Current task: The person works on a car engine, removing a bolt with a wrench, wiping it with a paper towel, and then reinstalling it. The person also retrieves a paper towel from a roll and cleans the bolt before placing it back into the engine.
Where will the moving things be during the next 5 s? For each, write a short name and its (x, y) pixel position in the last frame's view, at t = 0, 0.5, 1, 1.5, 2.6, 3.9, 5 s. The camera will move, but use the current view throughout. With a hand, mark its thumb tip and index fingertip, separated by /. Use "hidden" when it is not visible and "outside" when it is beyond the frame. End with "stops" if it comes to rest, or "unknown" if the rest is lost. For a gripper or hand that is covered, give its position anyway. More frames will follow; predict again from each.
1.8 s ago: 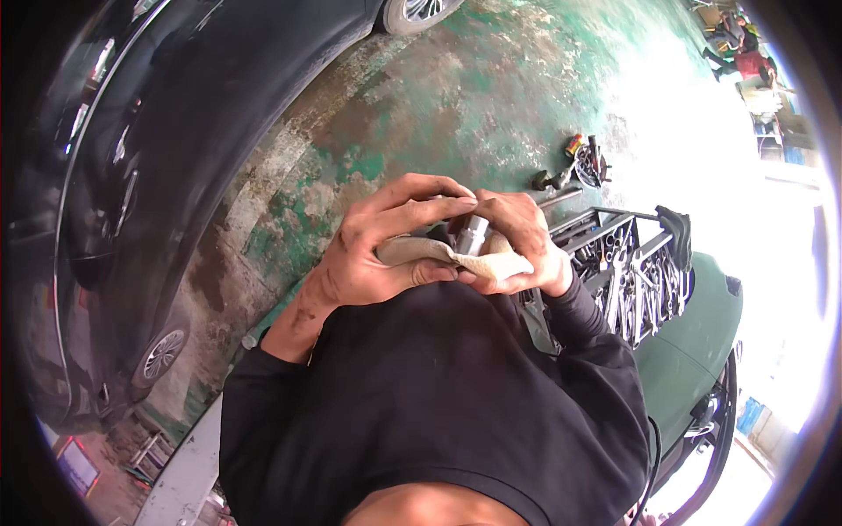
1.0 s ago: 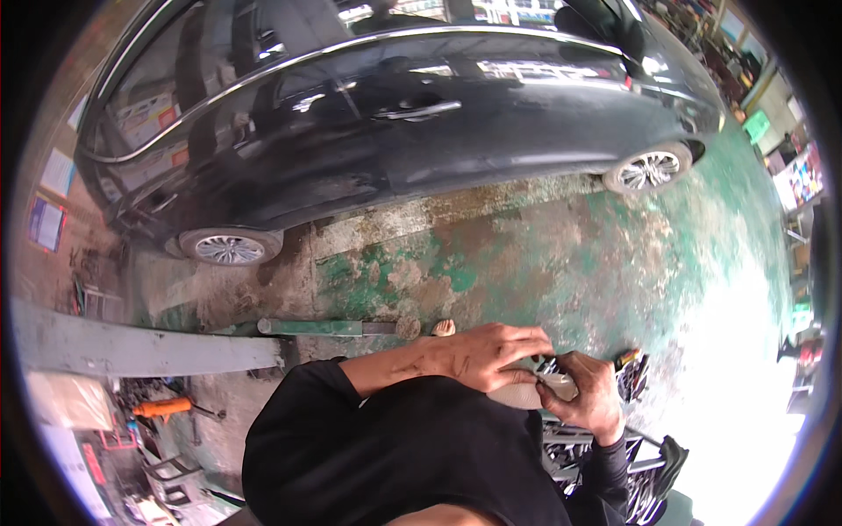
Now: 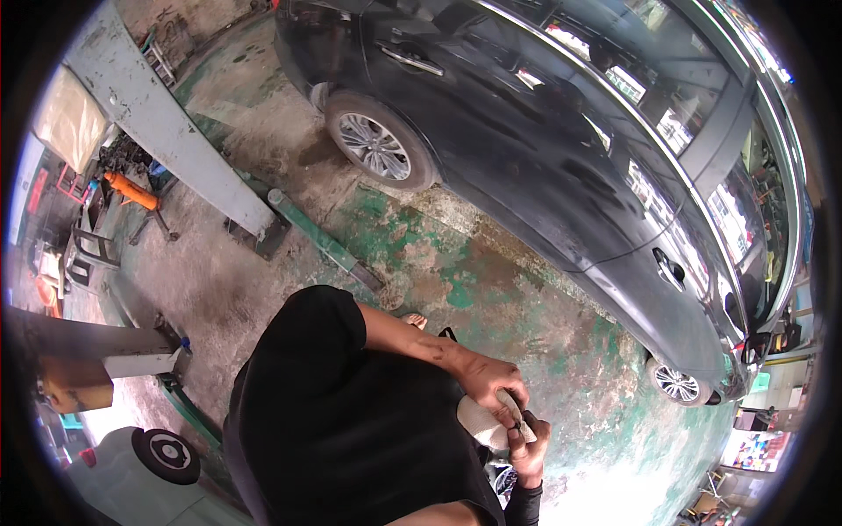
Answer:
white paper towel: (489, 421) (491, 411) (492, 360) (506, 343) (616, 462) (646, 469) (622, 504)
short chrome socket: hidden hidden hidden hidden (619, 464) (648, 462) (630, 497)
left hand: (506, 429)/(515, 417) (511, 414)/(520, 402) (511, 370)/(515, 356) (523, 347)/(528, 344) (616, 468)/(619, 463) (649, 464)/(645, 463) (635, 497)/(627, 499)
right hand: (505, 428)/(515, 431) (509, 416)/(519, 410) (518, 376)/(527, 372) (523, 359)/(532, 358) (611, 478)/(620, 477) (640, 470)/(649, 470) (627, 496)/(623, 502)

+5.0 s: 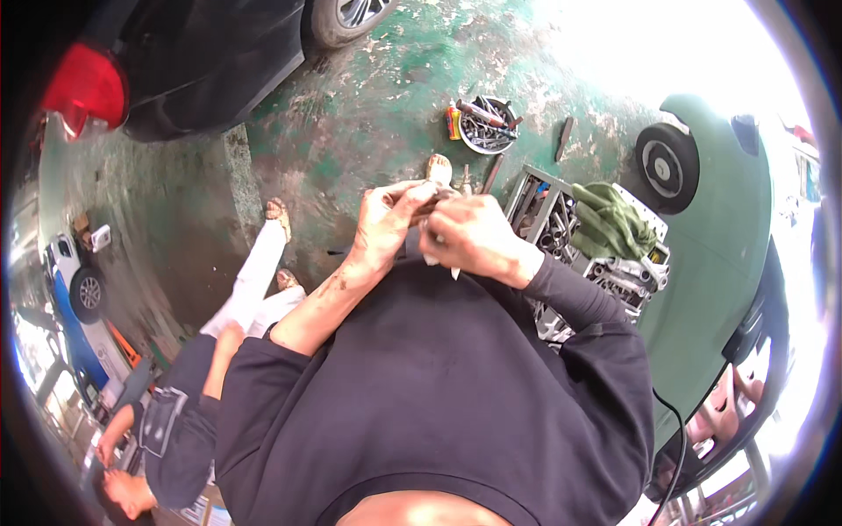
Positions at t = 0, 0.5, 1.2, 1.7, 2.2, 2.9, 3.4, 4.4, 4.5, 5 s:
white paper towel: (445, 263) (473, 160) (471, 162) (303, 30) (143, 24) hidden hidden hidden hidden hidden
short chrome socket: (428, 204) (342, 233) (374, 152) (172, 101) (107, 108) hidden hidden hidden hidden hidden
long chrome extension bar: hidden (477, 139) (458, 132) (258, 37) (119, 52) hidden hidden hidden hidden hidden
left hand: (422, 190)/(436, 191) (342, 231)/(341, 231) (383, 153)/(384, 147) (191, 92)/(173, 76) (108, 108)/(101, 106) unknown
right hand: (425, 237)/(442, 233) (470, 141)/(479, 137) (464, 147)/(465, 128) (285, 17)/(273, 14) (142, 21)/(130, 29) unknown

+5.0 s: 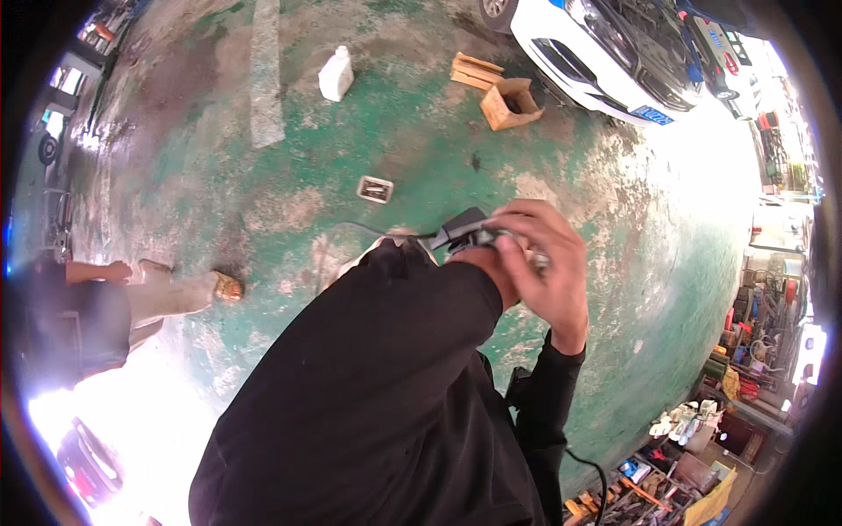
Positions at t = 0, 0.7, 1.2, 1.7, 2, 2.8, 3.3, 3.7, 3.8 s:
white paper towel: hidden hidden hidden hidden hidden (639, 44) (631, 34) (625, 32) (624, 31)
short chrome socket: (509, 170) (645, 150) (651, 102) (655, 52) (636, 26) (617, 16) hidden hidden hidden
long chrome extension bar: (513, 247) hidden hidden (649, 57) (638, 41) (625, 28) (621, 24) stops
left hand: (553, 233)/(545, 228) (637, 158)/(637, 161) (660, 117)/(658, 117) (653, 58)/(648, 58) (638, 31)/(639, 37) (617, 21)/(621, 23) (616, 21)/(618, 26) (603, 13)/(603, 16) (603, 13)/(604, 16)
right hand: (506, 241)/(501, 233) (700, 171)/(703, 161) (718, 128)/(721, 122) (695, 63)/(695, 58) (683, 36)/(682, 34) (629, 29)/(631, 34) (624, 22)/(623, 23) stops

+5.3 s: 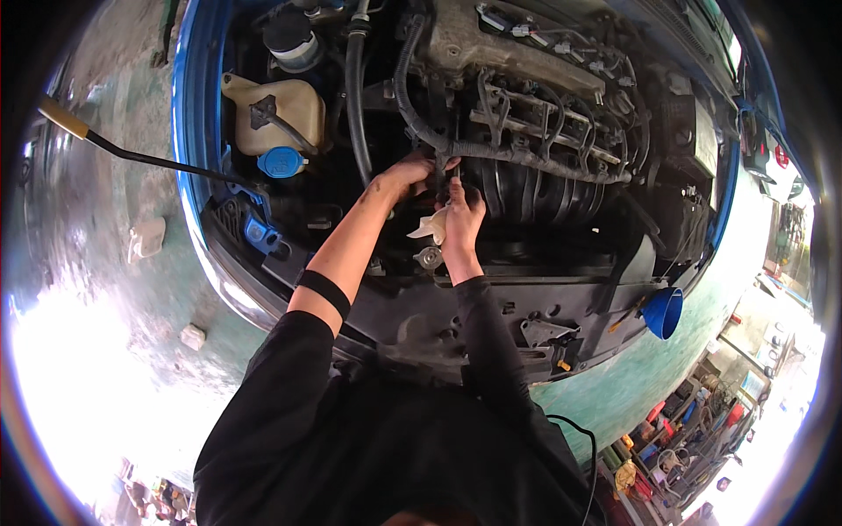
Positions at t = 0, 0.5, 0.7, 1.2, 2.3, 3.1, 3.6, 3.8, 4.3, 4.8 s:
white paper towel: (429, 227) (428, 230) (424, 227) (429, 228) (432, 229) (430, 226) (445, 217) (432, 225) (432, 224) (444, 217)

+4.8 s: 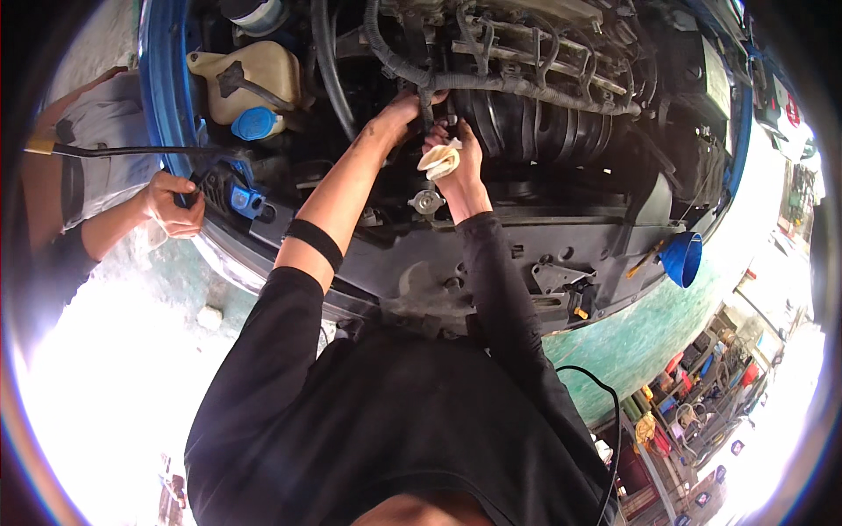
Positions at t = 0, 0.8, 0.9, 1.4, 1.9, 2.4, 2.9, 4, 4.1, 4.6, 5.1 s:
white paper towel: (439, 159) (427, 171) (427, 172) (432, 190) (431, 180) (430, 167) (433, 178) (488, 379) (531, 362) (667, 303) hidden
short chrome socket: hidden hidden hidden hidden hidden hidden hidden (409, 239) (392, 252) (377, 316) (404, 318)
long chrome extension bar: (450, 113) (448, 109) (446, 110) (453, 122) (449, 115) (446, 108) (449, 117) (402, 282) (387, 291) (386, 353) (414, 364)
left hand: (447, 93)/(447, 93) (447, 99)/(446, 104) (445, 101)/(444, 102) (446, 100)/(447, 101) (442, 97)/(441, 96) (440, 94)/(440, 90) (417, 107)/(427, 105) (405, 232)/(411, 236) (386, 244)/(402, 246) (372, 314)/(388, 304) (402, 317)/(411, 308)
right hand: (458, 116)/(448, 123) (450, 113)/(437, 125) (451, 112)/(437, 127) (455, 129)/(447, 152) (452, 122)/(442, 144) (453, 100)/(445, 116) (452, 124)/(446, 140) (482, 347)/(483, 335) (541, 330)/(539, 321) (682, 280)/(684, 274) (687, 243)/(687, 241)

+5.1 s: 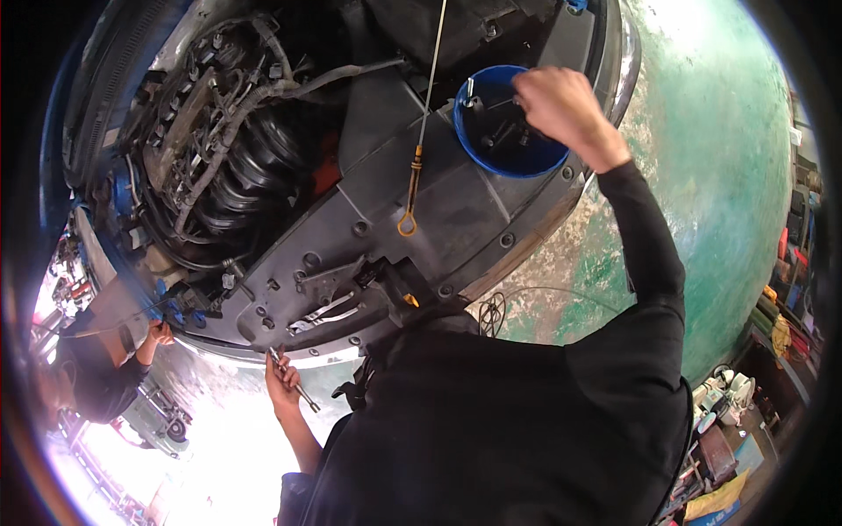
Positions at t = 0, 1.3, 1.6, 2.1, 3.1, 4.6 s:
white paper towel: hidden (450, 369) (411, 415) (361, 468) (373, 408) (297, 400)
short chrome socket: (272, 354) (298, 352) (328, 429) (311, 432) (239, 345) (280, 401)
long chrome extension bar: (297, 387) (292, 374) (299, 439) (307, 440) (289, 368) (303, 419)
steel bolt: hidden (406, 330) (335, 441) (314, 441) (220, 338) (270, 393)
left hand: (266, 353)/(281, 345) (303, 367)/(297, 351) (337, 429)/(314, 424) (322, 436)/(301, 427) (219, 352)/(227, 341) (293, 404)/(279, 380)
right hand: (526, 97)/(527, 93) (399, 341)/(394, 316) (343, 440)/(329, 440) (317, 444)/(307, 438) (329, 382)/(327, 374) (299, 401)/(274, 378)

